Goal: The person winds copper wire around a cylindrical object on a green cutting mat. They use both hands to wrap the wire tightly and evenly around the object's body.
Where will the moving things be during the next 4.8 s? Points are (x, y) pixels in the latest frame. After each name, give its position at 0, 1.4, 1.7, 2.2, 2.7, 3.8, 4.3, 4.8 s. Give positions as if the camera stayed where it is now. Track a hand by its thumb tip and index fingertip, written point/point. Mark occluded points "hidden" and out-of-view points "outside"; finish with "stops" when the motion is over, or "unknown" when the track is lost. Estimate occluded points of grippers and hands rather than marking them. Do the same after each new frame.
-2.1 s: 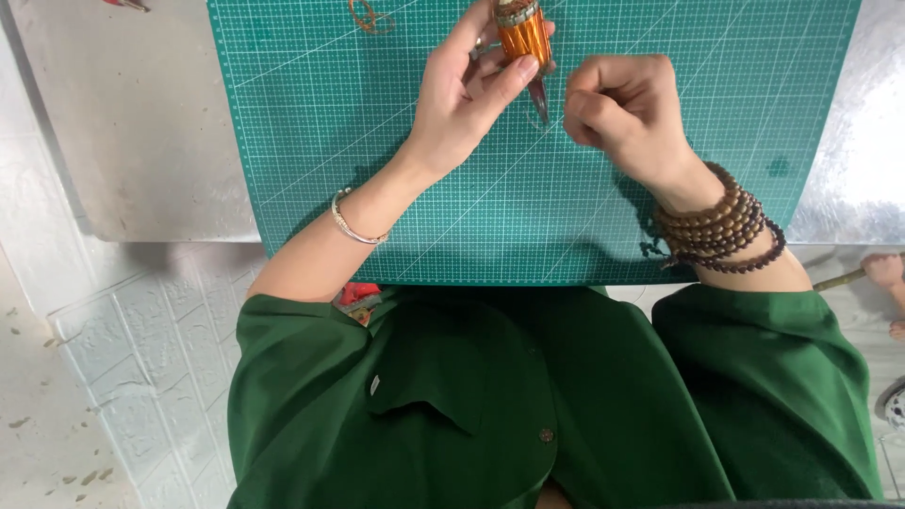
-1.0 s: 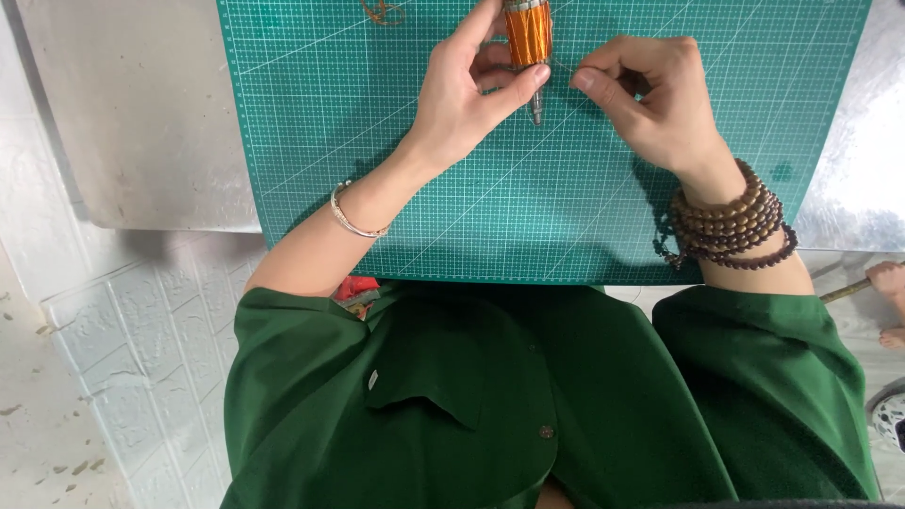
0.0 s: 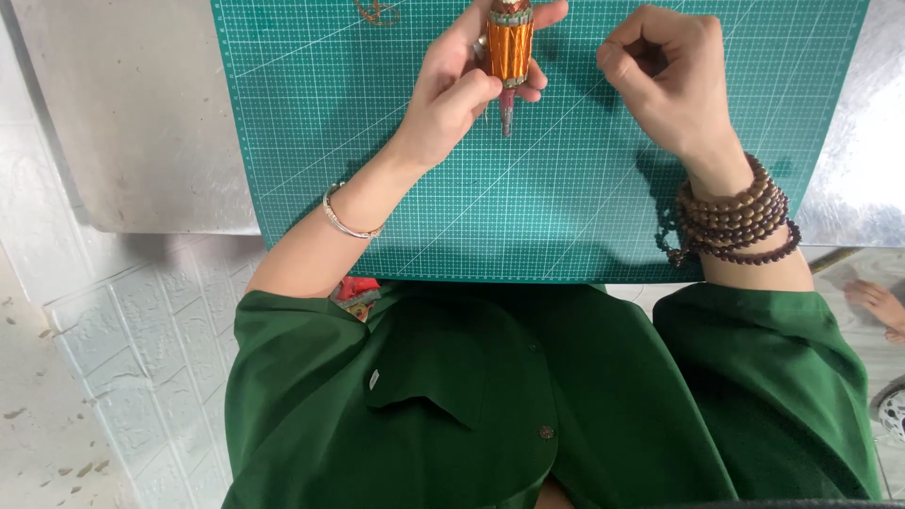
copper-wire-wrapped cylindrical ornament: (509, 48) (556, 79) (560, 80) (559, 83) (560, 86) (559, 85) (556, 82) (550, 74)
left hand: (505, 72)/(534, 2) (556, 112)/(577, 42) (555, 109)/(582, 64) (547, 106)/(585, 53) (550, 115)/(581, 49) (554, 124)/(584, 58) (559, 114)/(585, 58) (557, 105)/(582, 48)
right hand: (604, 47)/(609, 69) (589, 78)/(583, 68) (590, 74)/(581, 64) (593, 87)/(590, 83) (592, 77)/(591, 76) unknown

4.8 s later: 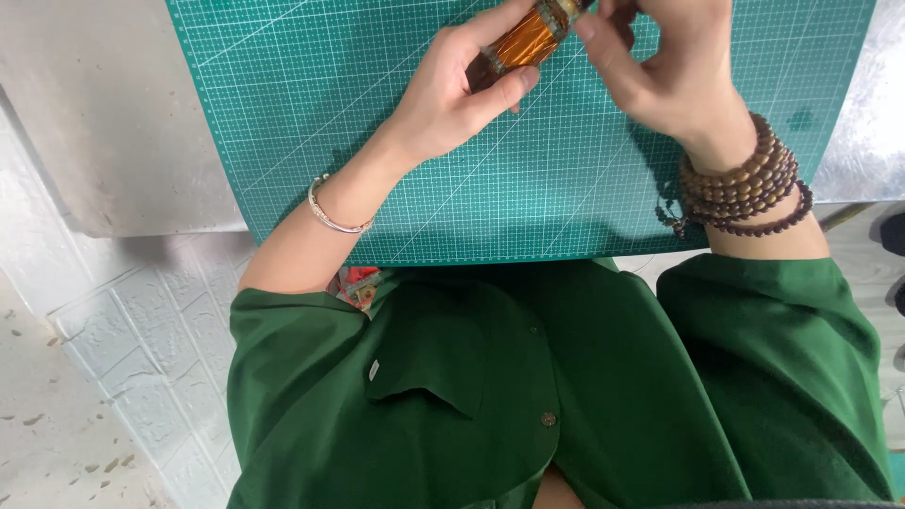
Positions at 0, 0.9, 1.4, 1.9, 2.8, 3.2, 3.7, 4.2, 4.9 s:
copper-wire-wrapped cylindrical ornament: (529, 38) (515, 18) (523, 8) outside outside outside outside (522, 1) outside
left hand: (540, 73)/(563, 4) (505, 26)/outside (515, 31)/outside (516, 30)/outside (516, 41)/outside (519, 42)/outside (516, 36)/outside (513, 38)/outside outside
right hand: (584, 15)/(602, 33) (533, 52)/(539, 42) (541, 40)/(551, 55) (550, 55)/(538, 71) (538, 51)/(533, 64) (545, 42)/(536, 62) (542, 43)/(535, 68) (544, 46)/(537, 70) outside

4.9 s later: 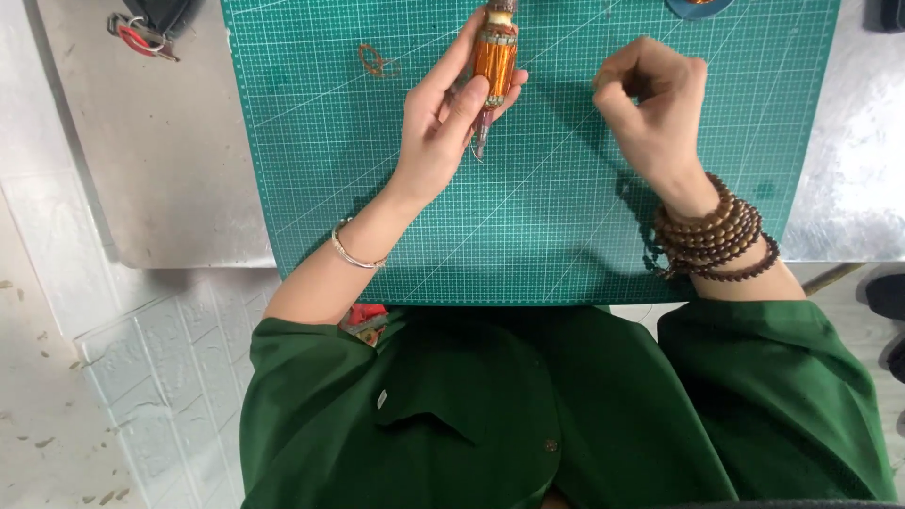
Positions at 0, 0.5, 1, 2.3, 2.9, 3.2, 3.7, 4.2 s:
copper-wire-wrapped cylindrical ornament: (493, 66) (491, 88) (481, 101) (536, 88) (535, 93) (542, 95) (536, 92) (541, 105)
left hand: (488, 86)/(484, 16) (472, 78)/(514, 44) (473, 79)/(519, 61) (522, 114)/(531, 64) (519, 115)/(530, 65) (523, 117)/(536, 68) (512, 110)/(534, 67) (516, 114)/(550, 89)
right hand: (603, 83)/(596, 93) (566, 99)/(558, 100) (565, 96)/(557, 92) (557, 112)/(550, 78) (546, 124)/(552, 119) (563, 122)/(562, 110) (598, 87)/(605, 106) (596, 113)/(590, 118)

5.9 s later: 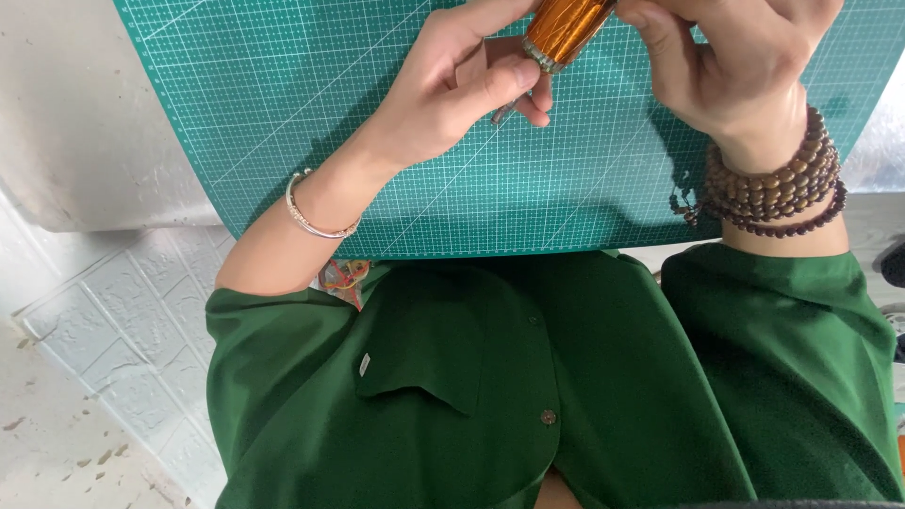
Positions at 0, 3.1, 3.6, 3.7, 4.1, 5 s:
left hand: (538, 68)/outside (549, 88)/(583, 9) (543, 86)/(580, 10) (543, 86)/(580, 12) (527, 73)/outside (524, 69)/(576, 14)

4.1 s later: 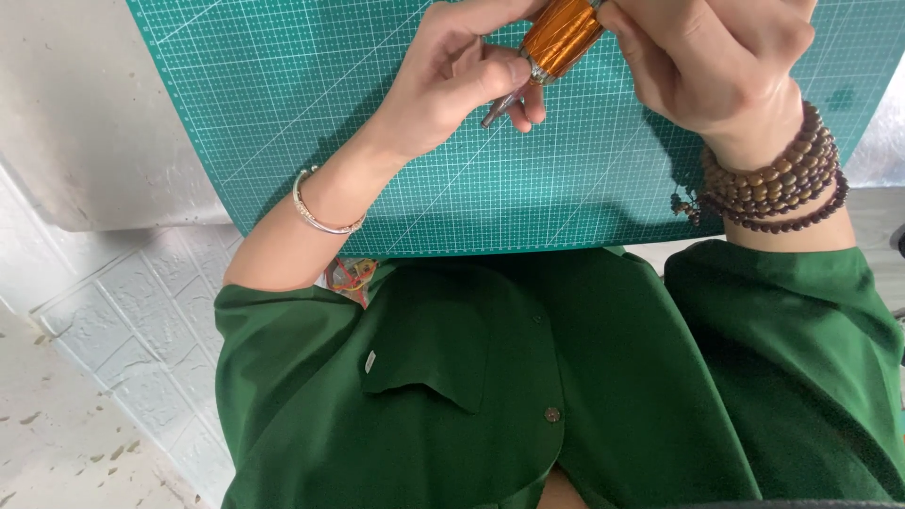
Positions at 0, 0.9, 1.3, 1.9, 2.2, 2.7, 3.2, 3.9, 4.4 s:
copper-wire-wrapped cylindrical ornament: (563, 33) (562, 36) (566, 35) (571, 24) (569, 22) (569, 23) (554, 27) (547, 16) (542, 9)
left hand: (524, 68)/outside (521, 64)/(571, 10) (527, 62)/outside (533, 60)/outside (533, 61)/outside (533, 56)/outside (574, 77)/outside (563, 58)/outside (564, 46)/outside
right hand: (614, 8)/outside (609, 18)/outside (619, 15)/outside outside outside outside (599, 5)/outside (608, 6)/outside (579, 12)/outside

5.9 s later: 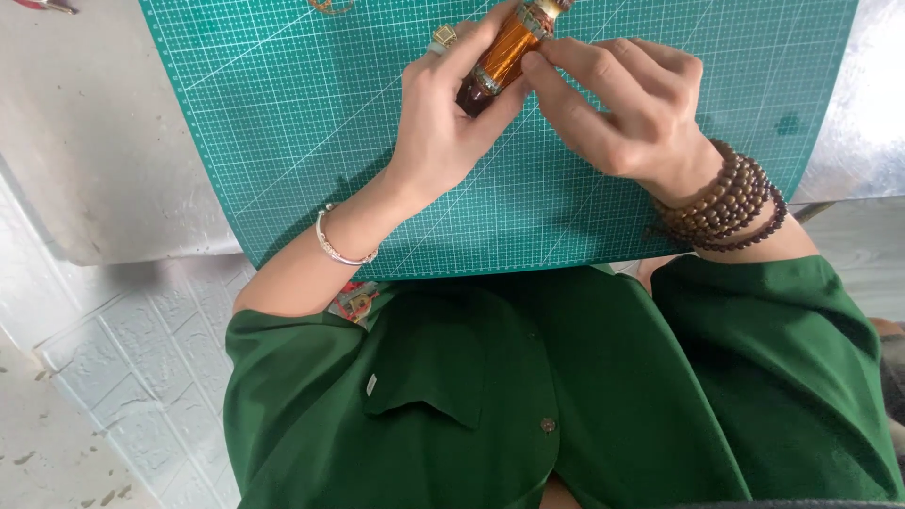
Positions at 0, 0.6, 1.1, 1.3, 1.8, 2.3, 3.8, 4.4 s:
copper-wire-wrapped cylindrical ornament: (509, 49) (512, 35) (512, 38) (511, 39) (514, 43) (516, 48) (522, 60) (526, 62)
left hand: (533, 71)/(526, 8) (524, 72)/outside (530, 71)/outside (528, 69)/outside (528, 74)/(507, 6) (528, 79)/(510, 13) (534, 98)/(541, 30) (536, 98)/(545, 29)
right hand: (536, 68)/(537, 63) (555, 29)/(572, 38) (564, 45)/(565, 54) (563, 52)/(559, 64) (566, 42)/(562, 56) (565, 40)/(565, 51) (543, 75)/(556, 40) (545, 67)/(560, 42)

